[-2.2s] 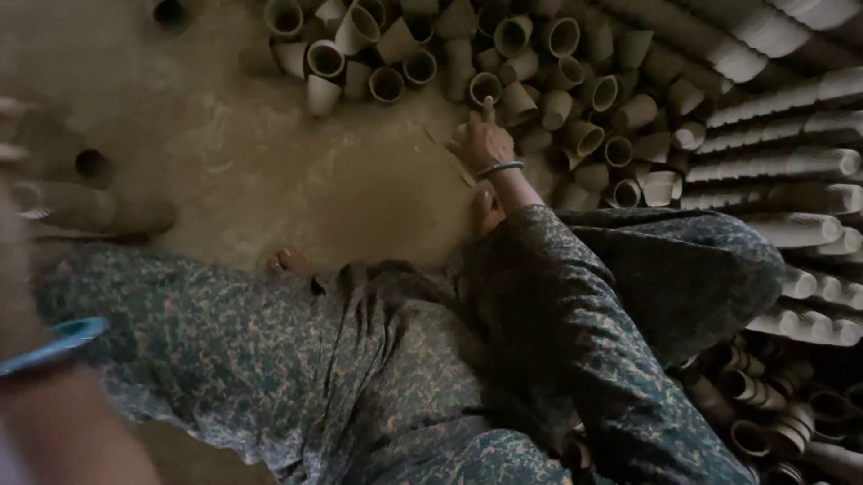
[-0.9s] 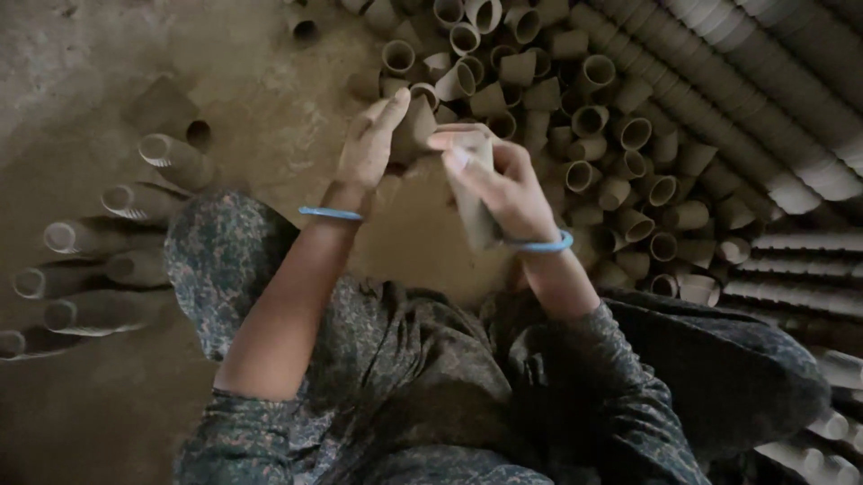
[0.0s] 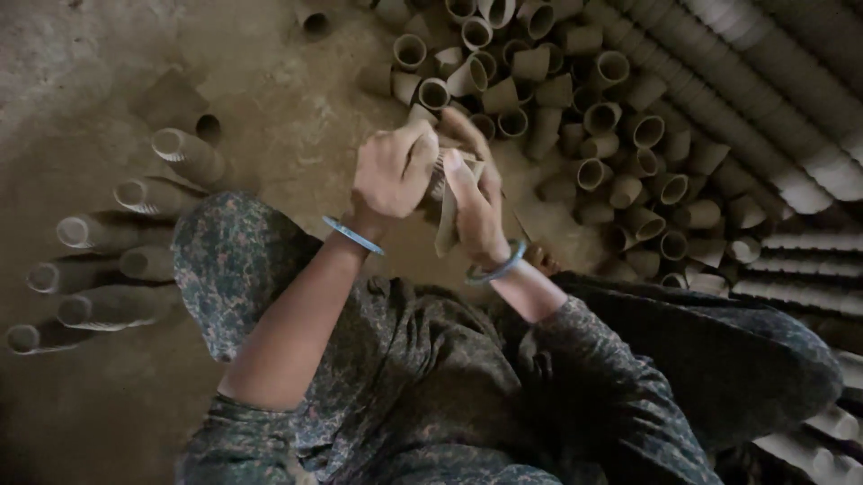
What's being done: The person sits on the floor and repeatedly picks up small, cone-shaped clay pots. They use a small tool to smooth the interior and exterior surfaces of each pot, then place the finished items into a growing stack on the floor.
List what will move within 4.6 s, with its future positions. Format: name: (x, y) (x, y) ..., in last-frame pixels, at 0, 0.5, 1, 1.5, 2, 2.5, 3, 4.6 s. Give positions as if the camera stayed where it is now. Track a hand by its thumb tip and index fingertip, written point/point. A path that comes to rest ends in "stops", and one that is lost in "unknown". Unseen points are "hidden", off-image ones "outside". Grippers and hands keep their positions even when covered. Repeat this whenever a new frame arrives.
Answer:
small clay pot: (434, 178) (434, 197) (439, 189) (440, 206) (449, 172) (437, 201) (443, 186) (142, 198)
piece of sandpaper: (453, 205) (454, 207) (469, 205) (472, 199) (474, 192) (488, 168) (473, 174) (459, 175)
left hand: (430, 149)/(432, 147) (439, 148)/(431, 152) (436, 165)/(434, 152) (440, 180)/(437, 158) (451, 174)/(449, 159) (437, 150)/(452, 165) (442, 168)/(442, 160) (99, 195)/(82, 193)
right hand: (453, 164)/(449, 116) (466, 155)/(446, 122) (452, 182)/(460, 129) (424, 211)/(447, 143) (443, 167)/(477, 101) (500, 103)/(477, 91) (447, 146)/(459, 93) (463, 108)/(435, 117)

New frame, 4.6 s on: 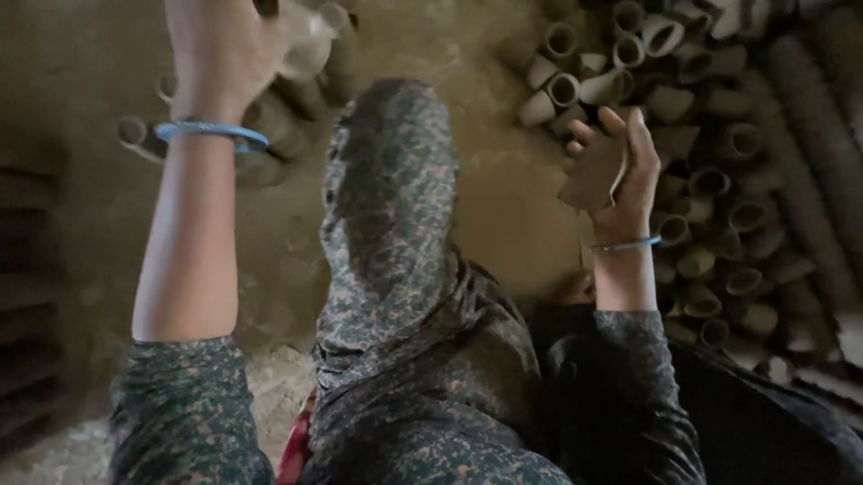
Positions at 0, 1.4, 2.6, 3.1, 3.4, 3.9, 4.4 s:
small clay pot: (305, 47) (240, 62) hidden hidden (353, 128) stops
small clay pot: (773, 234) (773, 234) (773, 234) (743, 240) (839, 188) (806, 156) (671, 147)
piece of sandpaper: (595, 174) (592, 192) hidden hidden hidden (653, 210) (675, 200)
left hand: (284, 22)/(271, 12) (208, 42)/(188, 44) (297, 64)/(287, 55) (532, 41)/(521, 37) (537, 110)/(530, 77) (616, 189)/(649, 113) (584, 70)/(591, 113)
right hand: (644, 113)/(603, 110) (626, 136)/(597, 139) (607, 224)/(640, 224) (610, 223)/(625, 229) (634, 176)/(632, 179) (716, 163)/(650, 130) (750, 163)/(730, 116)

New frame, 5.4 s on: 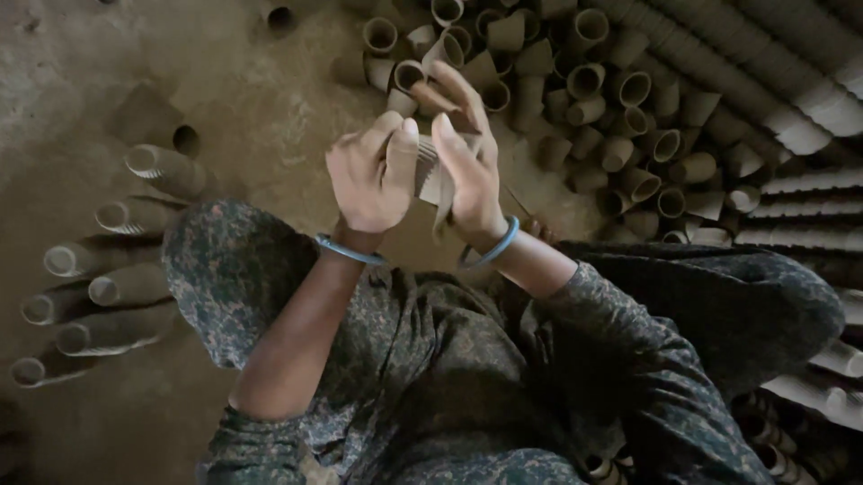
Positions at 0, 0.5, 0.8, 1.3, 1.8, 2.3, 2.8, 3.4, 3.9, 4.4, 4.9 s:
small clay pot: (429, 168) (421, 183) (419, 177) (417, 177) (417, 172) (422, 177) (434, 185) (428, 179) (425, 184) (405, 151) (355, 146)
piece of sandpaper: (448, 186) (444, 188) (442, 190) (435, 197) (445, 184) (454, 176) (461, 168) (445, 191) hidden hidden hidden
left hand: (410, 124)/(399, 130) (402, 138)/(403, 139) (407, 131)/(397, 149) (409, 143)/(401, 139) (413, 150)/(406, 134) (414, 163)/(413, 136) (417, 146)/(419, 149) (411, 140)/(407, 133) (406, 141)/(412, 157) (367, 102)/(398, 131) (326, 113)/(346, 131)
right hand: (438, 131)/(440, 64) (389, 203)/(401, 113) (439, 119)/(403, 101) (424, 146)/(408, 110) (409, 168)/(407, 109) (389, 193)/(404, 105) (437, 108)/(421, 82) (425, 149)/(423, 94) (421, 163)/(418, 158) (489, 204)/(504, 169) (515, 169)/(511, 154)

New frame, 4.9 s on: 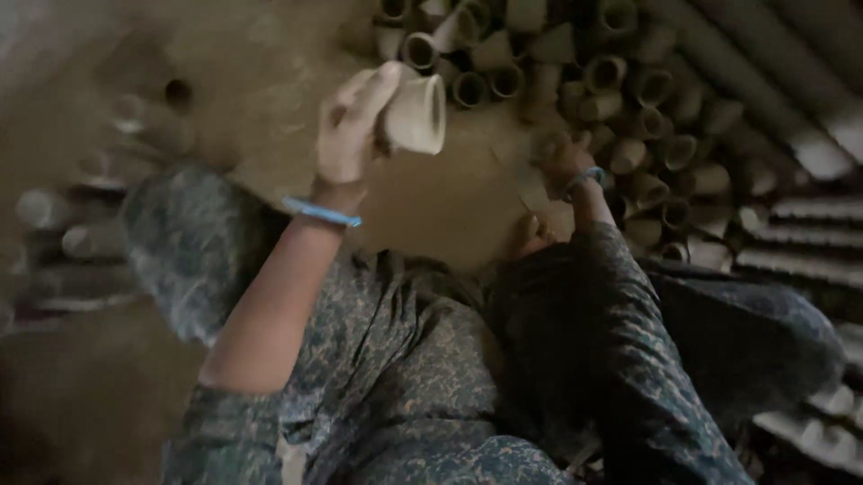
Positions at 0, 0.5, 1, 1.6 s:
small clay pot: (411, 113) (172, 241) outside (200, 312)
right hand: (543, 167)/(541, 151) (547, 176)/(551, 170) (549, 194)/(548, 189) (546, 179)/(546, 176)

